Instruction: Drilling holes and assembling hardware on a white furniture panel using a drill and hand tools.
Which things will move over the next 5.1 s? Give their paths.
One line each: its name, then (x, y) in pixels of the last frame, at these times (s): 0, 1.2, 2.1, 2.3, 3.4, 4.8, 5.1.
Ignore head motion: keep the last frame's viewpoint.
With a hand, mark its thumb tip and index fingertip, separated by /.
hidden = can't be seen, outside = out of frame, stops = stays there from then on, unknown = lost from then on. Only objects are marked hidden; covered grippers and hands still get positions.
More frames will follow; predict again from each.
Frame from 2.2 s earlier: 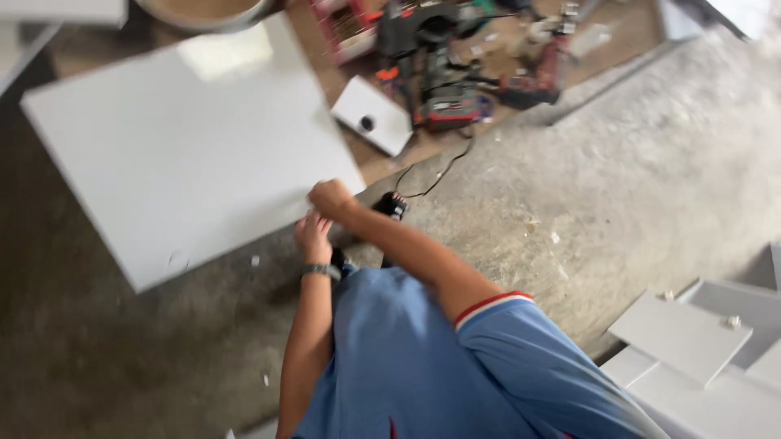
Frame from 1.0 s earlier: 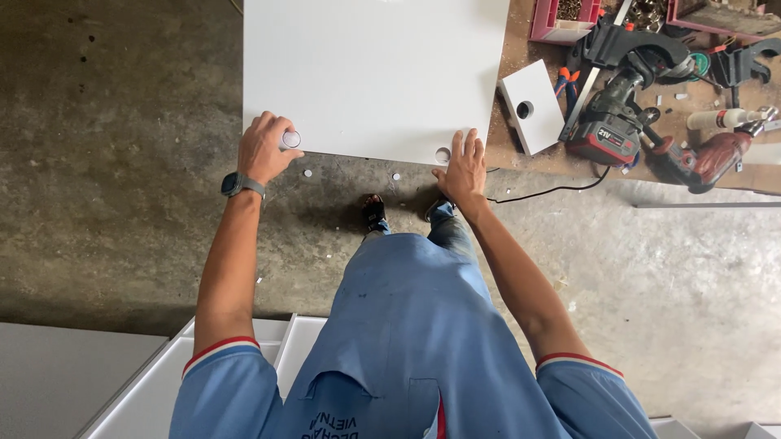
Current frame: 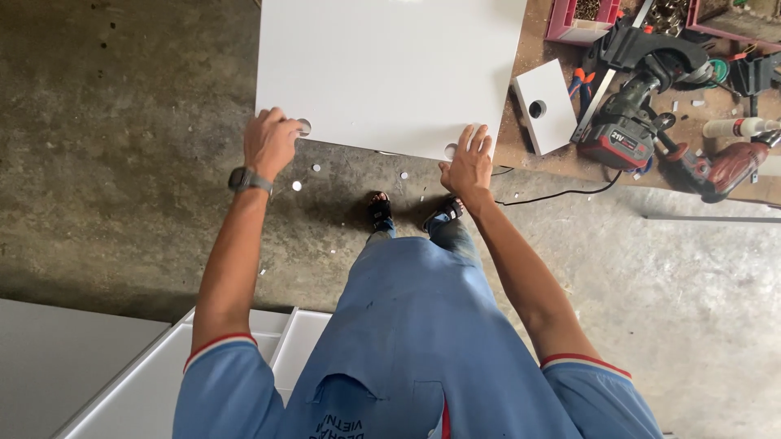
left hand: (295, 133)/(299, 127) (284, 125)/(289, 128) (323, 130)/(327, 107) (324, 130)/(337, 88) (330, 105)/(338, 80) (344, 123)/(340, 123) (346, 134)/(341, 128)
right hand: (442, 166)/(473, 126) (453, 173)/(470, 126) (474, 165)/(508, 120) (472, 165)/(506, 119) (487, 162)/(507, 103) (494, 167)/(514, 129) (621, 167)/(620, 161)

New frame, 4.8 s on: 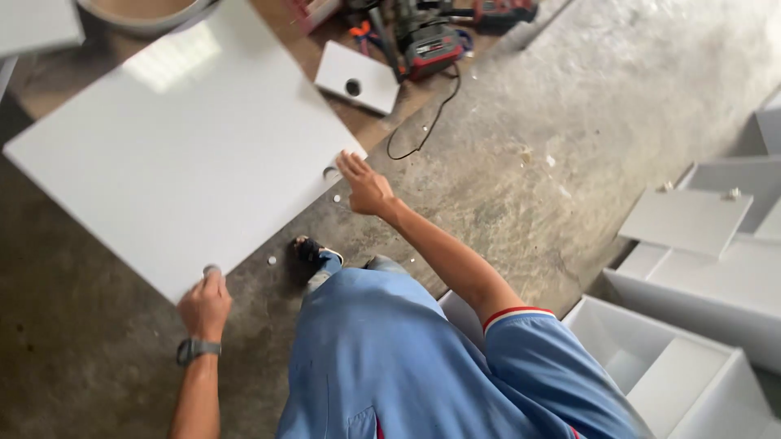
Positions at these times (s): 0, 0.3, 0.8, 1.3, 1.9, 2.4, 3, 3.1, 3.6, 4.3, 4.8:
orange and blue pliers: (362, 34) (362, 34) (371, 66) (351, 15) outside (338, 133) (322, 180) (319, 184) (324, 160) (312, 157) (336, 166)
left hand: (220, 277)/(217, 280) (232, 280)/(224, 280) (237, 280)/(247, 286) (374, 310)/(380, 308) (356, 284)/(357, 277) (338, 202)/(334, 207) (313, 228)/(274, 255) (298, 240)/(255, 253) (292, 252)/(268, 227) (290, 249)/(269, 224) (286, 249)/(267, 220)
right hand: (355, 194)/(339, 159) (426, 117)/(422, 114) (390, 68)/(383, 51) (326, 76)/(326, 43) outside (342, 118)/(296, 138) (346, 171)/(339, 171) (345, 179)/(329, 176) (336, 176)/(327, 163) (316, 160)/(313, 155) (351, 165)/(350, 157)

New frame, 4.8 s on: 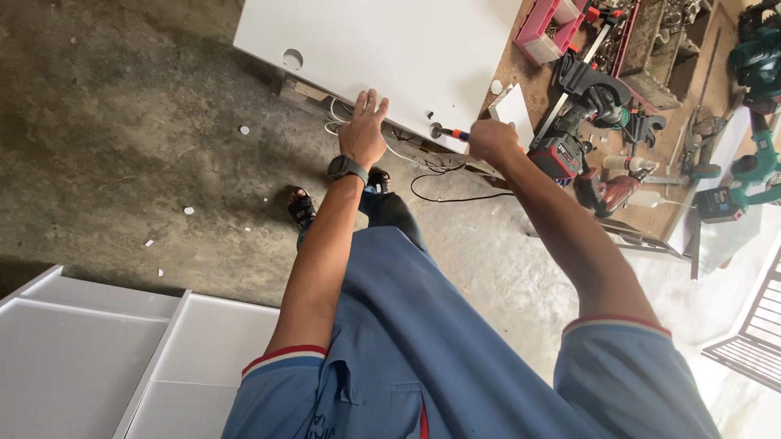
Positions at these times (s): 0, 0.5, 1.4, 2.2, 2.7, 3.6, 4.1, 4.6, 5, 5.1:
orange and blue pliers: (458, 134) (340, 59) (315, 51) (318, 69) (393, 142) (469, 260) (573, 245) (616, 209) (647, 263) (653, 270)
left hand: (367, 132)/(386, 97) (371, 130)/(383, 105) (379, 135)/(387, 112) (376, 134)/(381, 116) (302, 99)/(306, 95) (435, 142)/(448, 113) (425, 116)/(428, 114) (627, 110)/(634, 105) (626, 106)/(631, 102) (618, 106)/(620, 102)
right hand: (480, 148)/(483, 144) (368, 78)/(375, 62) (333, 60)/(335, 33) (348, 89)/(347, 89) (401, 164)/(406, 159) (457, 269)/(456, 274) (566, 247)/(564, 248) (602, 230)/(604, 219) (638, 289)/(644, 266) (645, 293)/(651, 270)

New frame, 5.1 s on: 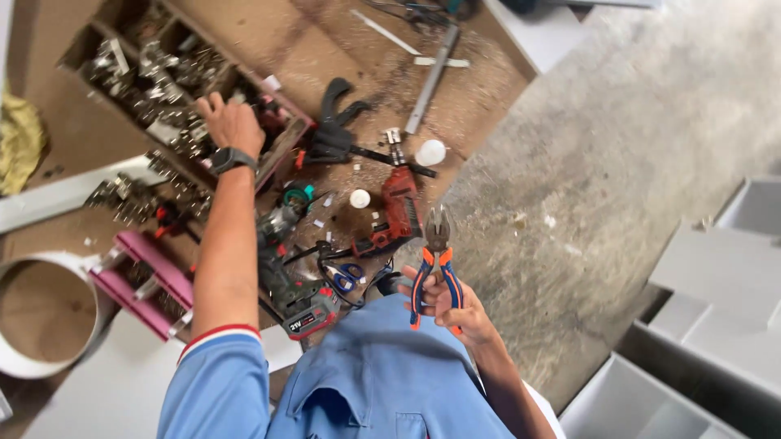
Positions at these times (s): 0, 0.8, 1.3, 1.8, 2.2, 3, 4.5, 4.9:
orange and blue pliers: (437, 257) (379, 238) (281, 307) (218, 347) (196, 357) (203, 367) (210, 328) (186, 360)
small black plastic piece: hidden (287, 177) (218, 327) (156, 364) (139, 355) (144, 372) (97, 374) (87, 399)
left hand: (250, 122)/(247, 115) (274, 182)/(282, 163) (228, 327)/(209, 325) (166, 368)/(150, 357) (134, 358)/(125, 359) (137, 374)/(121, 381) (94, 388)/(98, 363) (97, 407)/(71, 394)
right hand: (443, 325)/(426, 283) (397, 287)/(372, 266) (330, 353)/(286, 332) (278, 390)/(238, 363) (244, 402)/(207, 366) (251, 401)/(209, 352) (253, 374)/(219, 342) (249, 373)/(189, 348)

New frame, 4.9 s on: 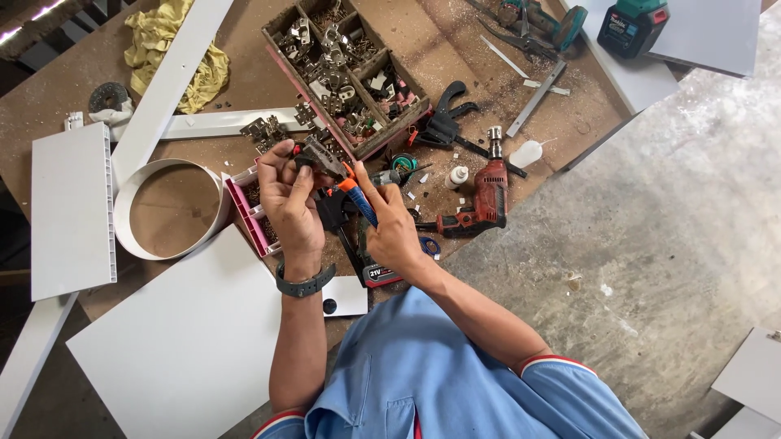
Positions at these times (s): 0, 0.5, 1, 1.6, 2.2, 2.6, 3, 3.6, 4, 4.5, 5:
orange and blue pliers: (348, 184) (349, 184) (355, 166) (353, 175) (366, 182) (356, 200) (346, 186) (338, 189) (332, 192) (336, 199) (369, 203)
small black plastic piece: (300, 157) (309, 159) (314, 136) (315, 147) (304, 162) (291, 172) (302, 173) (295, 174) (292, 176) (300, 183) (238, 364)
left hand: (303, 166)/(293, 149) (310, 167)/(306, 170) (316, 144)/(313, 145) (317, 154)/(318, 158) (299, 169)/(296, 152) (276, 171)/(293, 165) (290, 174)/(305, 182) (290, 182)/(306, 189) (280, 187)/(296, 193) (290, 189)/(304, 189) (236, 368)/(233, 366)
right hand: (379, 227)/(362, 164) (382, 211)/(365, 158) (374, 210)/(364, 147) (384, 208)/(376, 164) (390, 230)/(369, 203) (382, 243)/(363, 209) (366, 213)/(359, 161) (377, 218)/(348, 161) (375, 216)/(344, 163) (371, 229)/(340, 176) (392, 231)/(371, 197)

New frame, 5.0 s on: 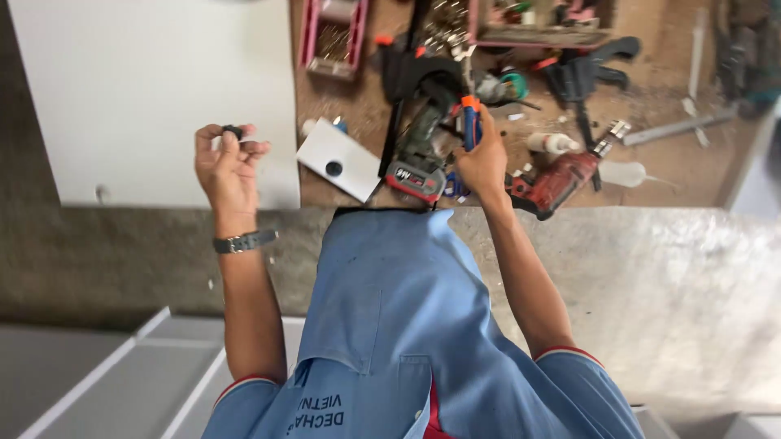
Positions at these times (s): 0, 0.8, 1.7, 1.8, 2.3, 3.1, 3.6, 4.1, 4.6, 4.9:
orange and blue pliers: (470, 106) (419, 127) (420, 130) (416, 133) (409, 138) (322, 177) (217, 231) (226, 225) stops
small black plastic piece: (232, 132) (248, 200) (249, 202) (246, 205) hidden hidden hidden hidden hidden hidden
left hand: (228, 135)/(226, 129) (247, 197)/(244, 197) (245, 202)/(246, 204) (246, 208)/(246, 208) (247, 217)/(242, 216) (254, 215)/(254, 213) (276, 220)/(258, 213) (275, 219)/(258, 212) (276, 214)/(264, 210) (280, 211)/(266, 207)
right hand: (460, 152)/(478, 103) (418, 169)/(429, 127) (418, 172)/(428, 135) (418, 170)/(426, 134) (414, 174)/(425, 135) (343, 214)/(327, 173) (234, 231)/(223, 227) (249, 221)/(246, 222) (251, 225)/(253, 220) (249, 226)/(246, 223)

